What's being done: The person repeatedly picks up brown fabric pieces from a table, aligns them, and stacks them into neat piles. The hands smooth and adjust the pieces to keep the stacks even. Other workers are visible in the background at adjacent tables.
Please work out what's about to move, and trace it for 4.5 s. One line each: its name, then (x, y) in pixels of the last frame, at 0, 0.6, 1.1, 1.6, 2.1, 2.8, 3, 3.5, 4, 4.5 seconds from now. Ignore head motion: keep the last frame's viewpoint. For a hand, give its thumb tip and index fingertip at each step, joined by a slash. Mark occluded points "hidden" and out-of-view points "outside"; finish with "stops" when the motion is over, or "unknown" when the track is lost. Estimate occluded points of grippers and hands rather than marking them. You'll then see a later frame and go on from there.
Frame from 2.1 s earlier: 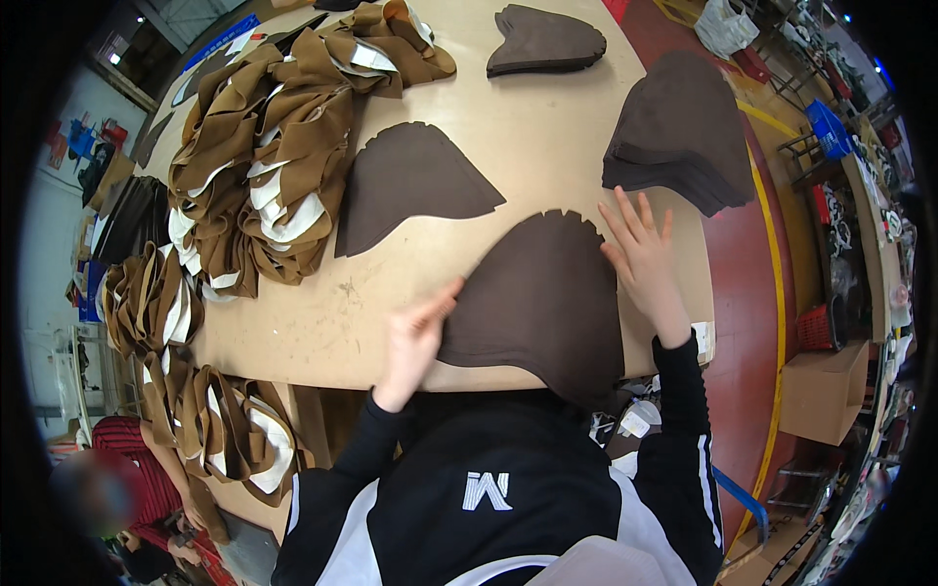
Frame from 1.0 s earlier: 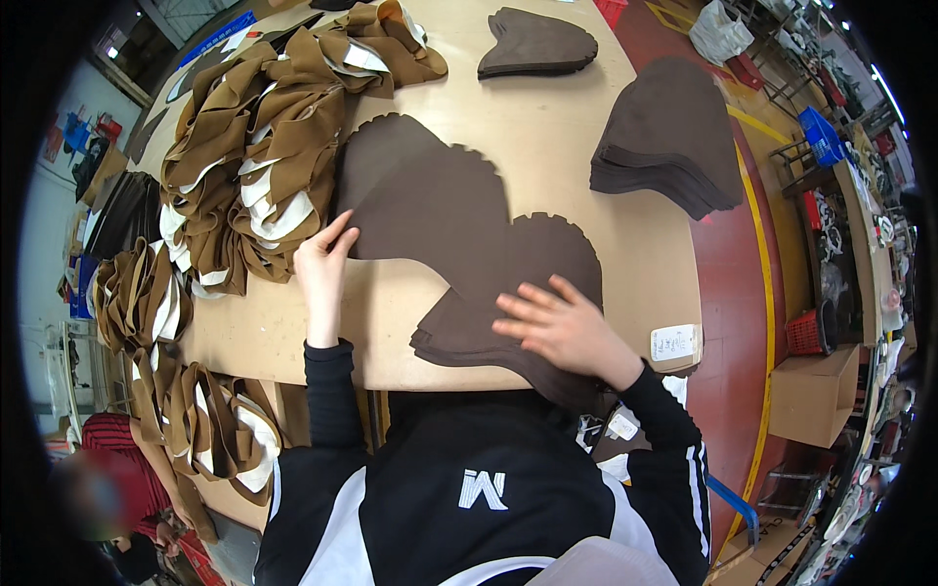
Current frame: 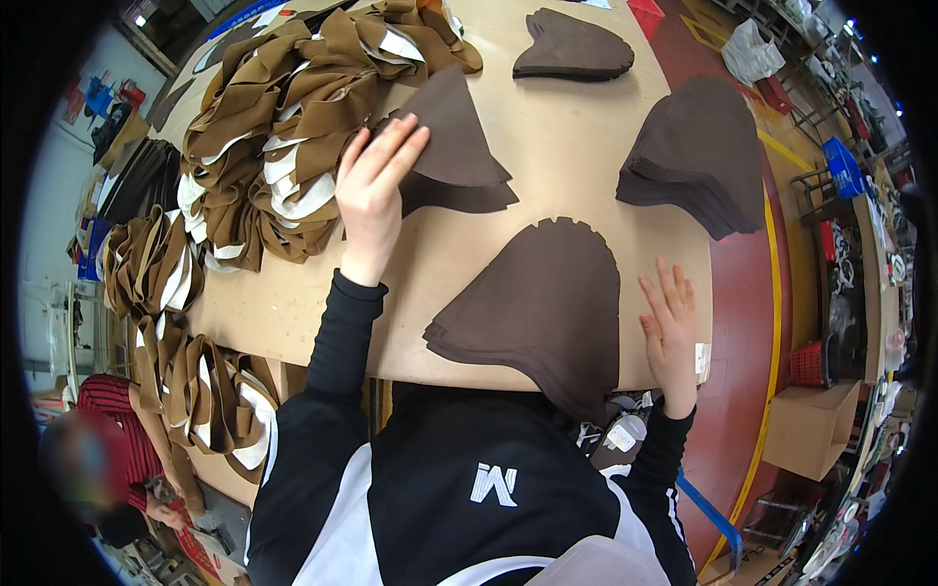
dark brown notched fabric piece: (444, 135) (413, 168) (425, 168) (452, 151) (461, 148) (461, 148) hidden hidden hidden hidden
dark brown notched fabric piece: (539, 308) (539, 308) (539, 308) (539, 308) (543, 295) (541, 212) (489, 156) (484, 167) (474, 158) (461, 154)
dark brown notched fabric piece: hidden hidden hidden hidden hidden (556, 313) (556, 313) (556, 313) (556, 313) (536, 309)
thin pile of dark brown fabric pieces: (437, 193) (437, 193) (429, 175) (454, 157) (456, 142) stops
left hand: (393, 160)/(424, 129) (487, 220)/(506, 162) (494, 230)/(503, 205) (536, 208)/(543, 192) (479, 326)/(463, 274) (443, 215)/(447, 187) (409, 170)/(405, 147) (482, 315)/(482, 268) (474, 308)/(474, 276) (467, 317)/(464, 296)
right hand: (642, 313)/(640, 275) (598, 301)/(600, 264) (594, 295)/(598, 261) (593, 294)/(595, 259) (565, 318)/(561, 280) (620, 305)/(622, 262) (539, 359)/(523, 320) (602, 248)/(600, 218) (528, 197)/(520, 186) (531, 297)/(512, 258)

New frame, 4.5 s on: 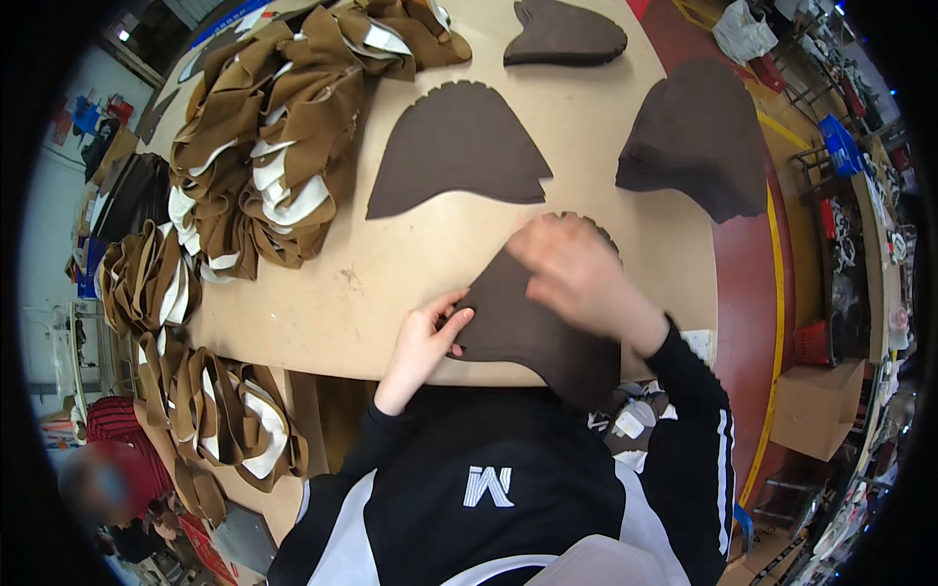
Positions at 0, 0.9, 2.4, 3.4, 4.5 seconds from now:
dark brown notched fabric piece: (539, 305) (465, 145) stops
left hand: (469, 313)/(466, 291) (452, 274)/(442, 236) (473, 291)/(474, 268) stops
right hand: (534, 290)/(513, 251) (534, 351)/(514, 319) (636, 265)/(654, 203) (524, 375)/(524, 308) (507, 343)/(486, 301)

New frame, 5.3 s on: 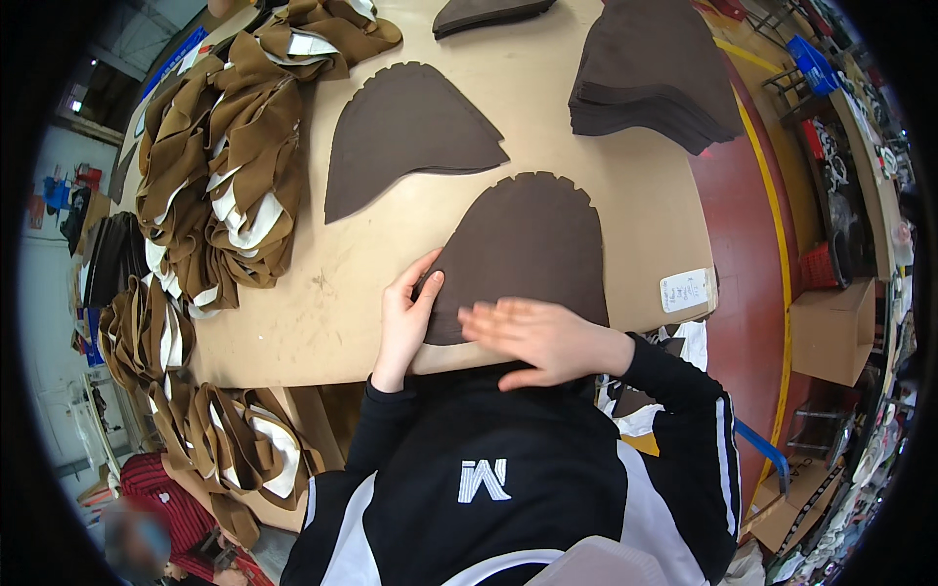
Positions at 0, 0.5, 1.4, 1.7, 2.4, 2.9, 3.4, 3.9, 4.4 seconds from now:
dark brown notched fabric piece: (525, 259) (525, 259) (525, 259) (525, 269) (712, 273) (712, 273) hidden hidden hidden
dark brown notched fabric piece: hidden hidden hidden (518, 260) (518, 260) (518, 260) (521, 257) (508, 230) (417, 139)
left hand: (440, 273)/(439, 250) (439, 275)/(438, 252) (437, 276)/(437, 254) (418, 283)/(416, 270) (434, 301)/(417, 262) (450, 301)/(430, 260) (459, 300)/(439, 264) (411, 242)/(415, 217) (417, 268)/(400, 237)
right hand: (502, 376)/(470, 316) (501, 315)/(481, 241) (508, 376)/(478, 322) (583, 276)/(616, 238) (682, 320)/(681, 316) (775, 283)/(791, 255) (550, 217)/(530, 187) (574, 267)/(561, 216) (526, 298)/(499, 273)

